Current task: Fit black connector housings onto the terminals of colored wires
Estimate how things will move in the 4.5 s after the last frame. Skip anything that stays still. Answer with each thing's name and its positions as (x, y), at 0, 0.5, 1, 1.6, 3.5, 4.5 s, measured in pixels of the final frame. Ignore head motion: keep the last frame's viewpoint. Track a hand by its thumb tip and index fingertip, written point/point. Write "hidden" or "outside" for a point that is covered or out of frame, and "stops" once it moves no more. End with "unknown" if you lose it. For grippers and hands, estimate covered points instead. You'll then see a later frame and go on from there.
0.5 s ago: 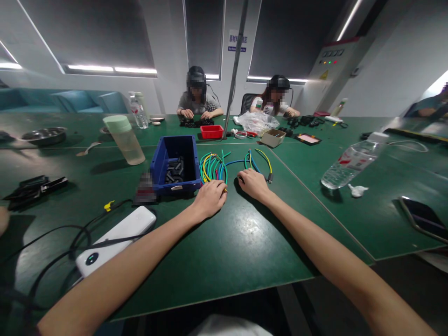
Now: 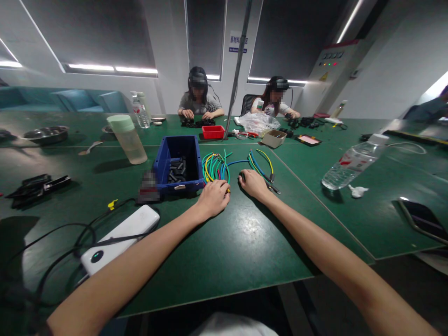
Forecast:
left hand: (228, 195)/(231, 190) (228, 194)/(229, 192) (231, 194)/(230, 188) (230, 188)/(230, 188) (184, 161)/(184, 160) (180, 177)/(181, 174)
right hand: (241, 177)/(242, 174) (228, 159)/(234, 158) (225, 160)/(225, 160) (226, 160)/(227, 161) unknown

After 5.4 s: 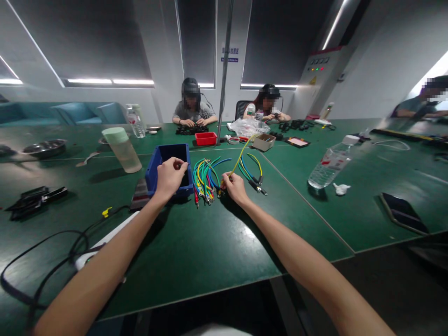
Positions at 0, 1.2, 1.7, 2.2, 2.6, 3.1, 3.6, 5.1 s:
green and yellow wire: (239, 156) (253, 169) (257, 177) (251, 175) (252, 177) (254, 176) (255, 176) (257, 178)
black connector housing: (177, 166) (206, 188) (210, 190) stops
left hand: (187, 164)/(185, 166) (210, 187)/(210, 188) (213, 187)/(214, 189) (213, 188)/(214, 191) (212, 187)/(214, 190) (211, 187)/(214, 190) (213, 188)/(215, 191) (213, 191)/(216, 188)
right hand: (225, 176)/(222, 179) (224, 182)/(229, 182) (219, 189)/(223, 190) stops

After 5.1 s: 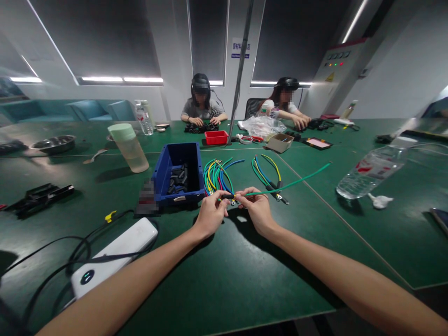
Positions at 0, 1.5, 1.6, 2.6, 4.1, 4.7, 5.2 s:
green and yellow wire: (284, 187) (275, 183) (275, 183) (274, 184) (272, 184) stops

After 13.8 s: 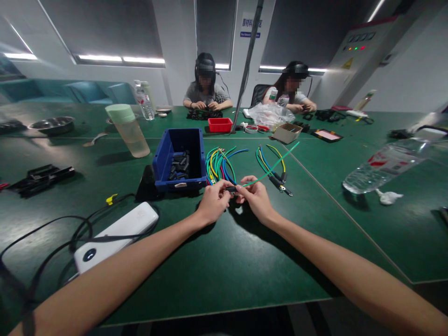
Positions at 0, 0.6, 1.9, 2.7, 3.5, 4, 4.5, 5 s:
green and yellow wire: (270, 172) (268, 173) (268, 172) (262, 172) (274, 161) (292, 149) (287, 144) (277, 148)
black connector housing: (232, 189) (231, 189) (232, 188) (233, 188) (245, 177) hidden hidden hidden
right hand: (237, 187)/(242, 183) (237, 186)/(242, 183) (238, 186)/(242, 183) (240, 184)/(244, 176) (250, 174)/(257, 160) (270, 168)/(280, 152) (276, 170)/(280, 154) (282, 171)/(283, 158)

